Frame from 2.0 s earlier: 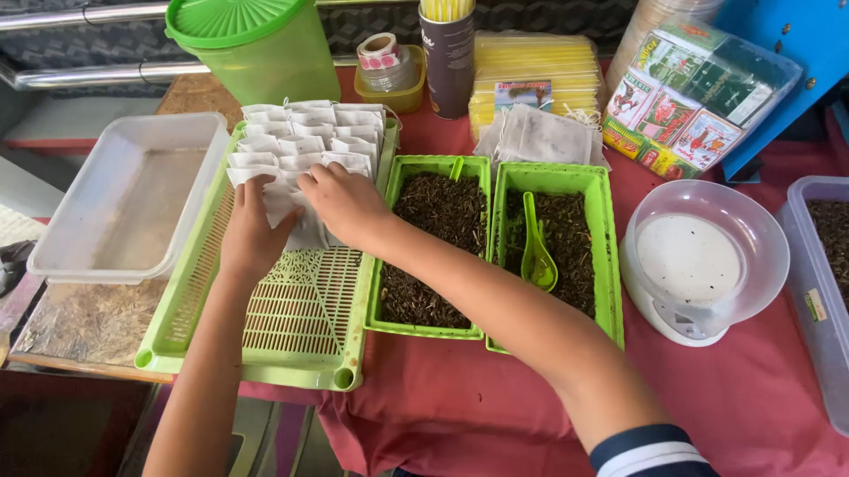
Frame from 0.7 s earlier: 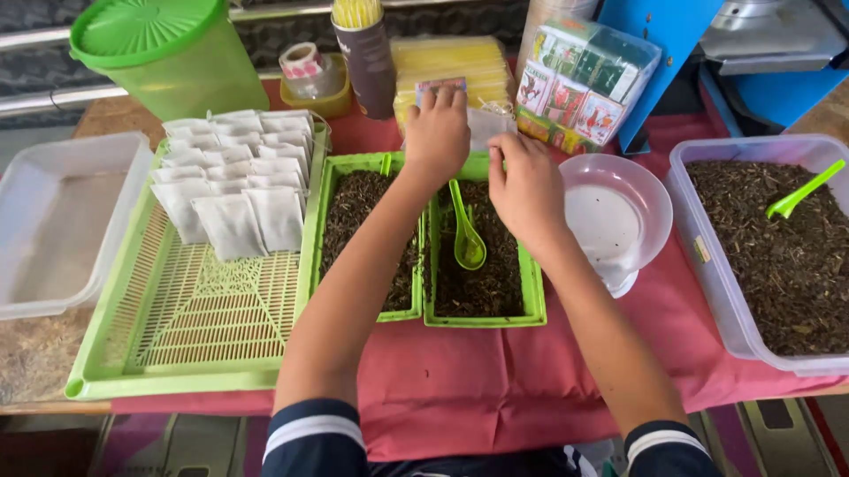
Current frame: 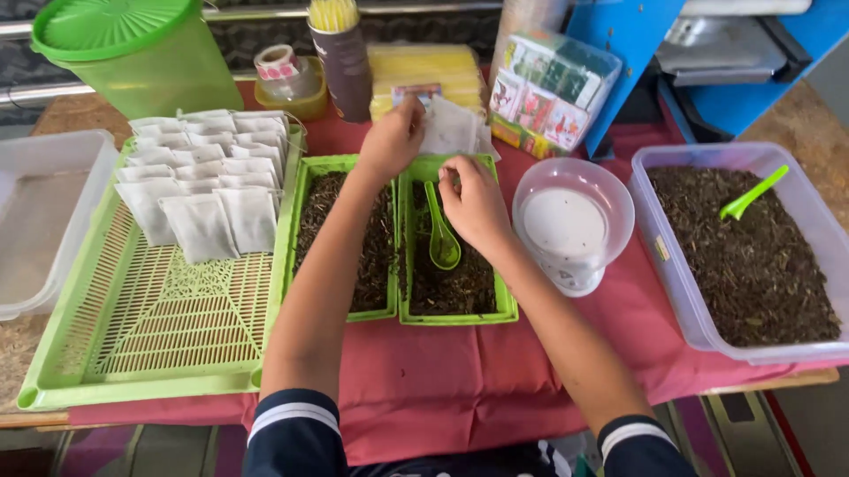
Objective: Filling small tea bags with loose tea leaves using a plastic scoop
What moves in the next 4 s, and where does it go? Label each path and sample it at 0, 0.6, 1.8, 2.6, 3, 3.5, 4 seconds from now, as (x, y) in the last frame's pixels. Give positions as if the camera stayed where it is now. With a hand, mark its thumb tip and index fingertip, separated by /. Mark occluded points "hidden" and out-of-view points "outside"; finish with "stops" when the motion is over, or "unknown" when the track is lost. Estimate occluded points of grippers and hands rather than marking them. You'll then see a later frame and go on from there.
white drawstring tea bag: (447, 127) (427, 153) (415, 175) (419, 177) (416, 173) (422, 165) (424, 177)
left hand: (425, 127)/(421, 117) (395, 152)/(410, 129) (430, 190)/(411, 181) (415, 180)/(413, 170) (416, 188)/(411, 178) (405, 178)/(402, 164) (428, 171)/(416, 170)
right hand: (442, 173)/(444, 170) (431, 168)/(429, 165) (429, 172)/(427, 174) (426, 175)/(420, 184) (427, 189)/(440, 191) (426, 199)/(432, 169) (426, 178)/(433, 165)

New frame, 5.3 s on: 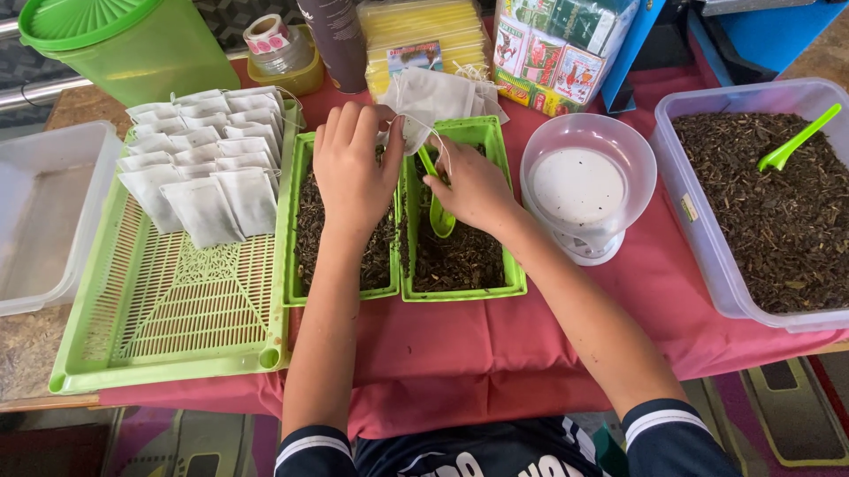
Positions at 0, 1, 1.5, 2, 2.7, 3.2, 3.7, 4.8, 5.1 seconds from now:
white drawstring tea bag: (410, 131) (397, 131) (399, 132) (392, 135) (405, 145) (400, 144) (392, 146) stops
green plastic scoop: (438, 199) (432, 184) (423, 200) (440, 202) (456, 151) (460, 145) (454, 141) stops
left hand: (394, 119)/(387, 125) (387, 118)/(377, 125) (386, 116)/(378, 124) (379, 127)/(375, 122) (396, 148)/(389, 141) (385, 152)/(386, 143) (397, 151)/(391, 145) (402, 151)/(396, 150) (420, 152)/(410, 150)
right hand: (428, 182)/(431, 140) (431, 191)/(448, 187) (422, 205)/(435, 214) (422, 164)/(426, 176) (475, 105)/(470, 118) (477, 110)/(475, 110) (474, 109)/(477, 119) (456, 118)/(472, 127) (458, 117)/(474, 126)

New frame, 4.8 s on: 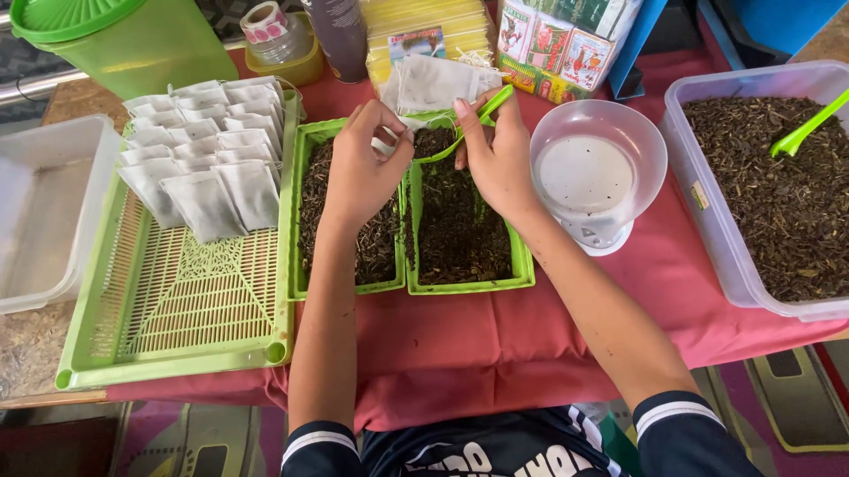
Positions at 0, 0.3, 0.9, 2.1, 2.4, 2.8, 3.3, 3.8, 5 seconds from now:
white drawstring tea bag: (393, 139) (398, 142) (407, 145) (414, 156) (408, 156) (404, 151) (408, 150) stops
green plastic scoop: (455, 130) (458, 128) (467, 127) (465, 130) (449, 122) (443, 117) (450, 111) (449, 113) (424, 129)
left hand: (405, 140)/(399, 139) (424, 141)/(413, 140) (427, 174)/(431, 129) (436, 179)/(436, 127) (428, 177)/(432, 122) (428, 171)/(425, 118) (431, 164)/(431, 119) (421, 170)/(425, 117) (435, 168)/(419, 127)
right hand: (460, 106)/(477, 114) (463, 104)/(479, 113) (475, 96)/(490, 106) (462, 107)/(482, 113) (451, 114)/(463, 106) (443, 119)/(448, 103) (452, 115)/(456, 97) (452, 116)/(454, 97) (428, 144)/(423, 121)

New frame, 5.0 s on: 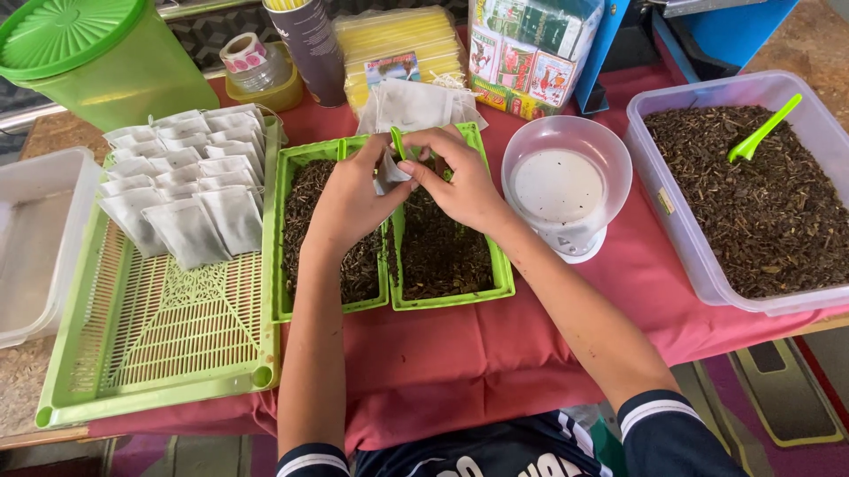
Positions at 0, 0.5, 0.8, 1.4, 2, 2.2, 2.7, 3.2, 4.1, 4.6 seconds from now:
white drawstring tea bag: (390, 170) (389, 169) (384, 169) (385, 168) (388, 162) (385, 160) (383, 155) (380, 153) stops
green plastic scoop: (399, 148) (405, 148) (396, 159) (401, 148) (406, 142) (405, 142) (421, 124) (413, 127) (404, 130) (396, 135)
left hand: (412, 185)/(396, 146) (410, 187)/(394, 142) (404, 182)/(391, 142) (405, 183)/(388, 139) (410, 178)/(394, 125) (405, 177)/(393, 124) (393, 172)/(384, 125) (390, 171)/(378, 118) (392, 163)/(366, 109) (392, 164)/(354, 100)
right hand: (404, 162)/(398, 140) (406, 155)/(399, 135) (397, 164)/(383, 143) (403, 156)/(390, 133) (414, 147)/(412, 130) (416, 146)/(414, 127) (434, 129)/(439, 110) (429, 133)/(432, 112) (417, 141)/(417, 123) (409, 152)/(402, 136)

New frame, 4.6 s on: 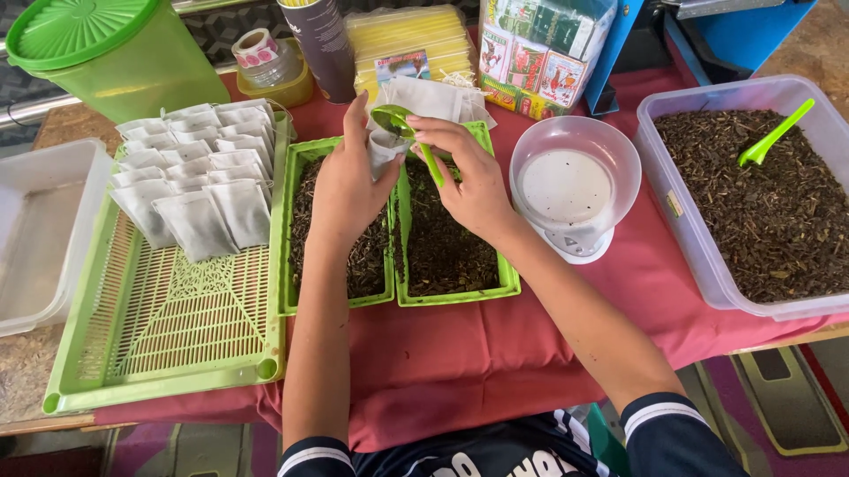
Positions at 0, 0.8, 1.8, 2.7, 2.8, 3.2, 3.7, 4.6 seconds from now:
green plastic scoop: (407, 133) (424, 170) (427, 203) (463, 126) (465, 123) (454, 114) (428, 116) (420, 122)
left hand: (401, 162)/(365, 97) (395, 160)/(360, 94) (393, 158)/(358, 91) (401, 161)/(373, 96) (402, 164)/(377, 98) (406, 166)/(386, 100) (403, 159)/(372, 94) (402, 158)/(369, 95)
right hand: (419, 149)/(413, 133) (425, 161)/(426, 149) (423, 182)/(440, 182) (478, 107)/(493, 119) (482, 103)/(497, 118) (467, 112)/(478, 107) (437, 122)/(454, 119) (434, 129)/(441, 121)

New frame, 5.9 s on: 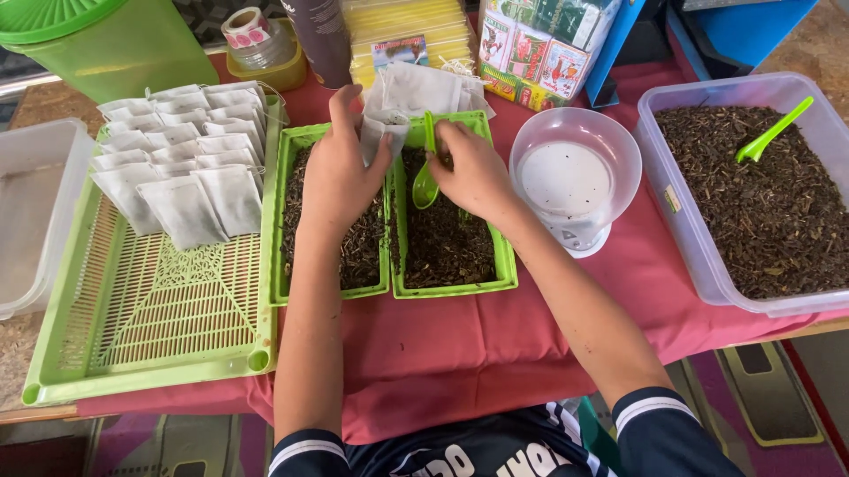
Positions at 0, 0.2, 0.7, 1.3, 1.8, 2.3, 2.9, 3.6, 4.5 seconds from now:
white drawstring tea bag: (382, 135) (381, 134) (393, 141) (411, 124) (398, 125) (409, 135) (401, 106) (398, 109) (393, 128)
green plastic scoop: (427, 170) (422, 199) (427, 206) stops
left hand: (387, 137)/(360, 93) (386, 136)/(358, 118) (367, 106)/(373, 114) (374, 108)/(374, 111) (362, 106)/(361, 118) (374, 118)/(375, 121) (406, 139)/(395, 133) (391, 129)/(382, 133) (356, 107)/(359, 113)
right hand: (427, 156)/(442, 152) (421, 185)/(430, 182) (415, 140)/(408, 111) (445, 115)/(436, 115) (443, 118)/(433, 112) (440, 125)/(438, 119) (421, 145)/(418, 133) (413, 151)/(414, 144) (408, 151)/(411, 154)

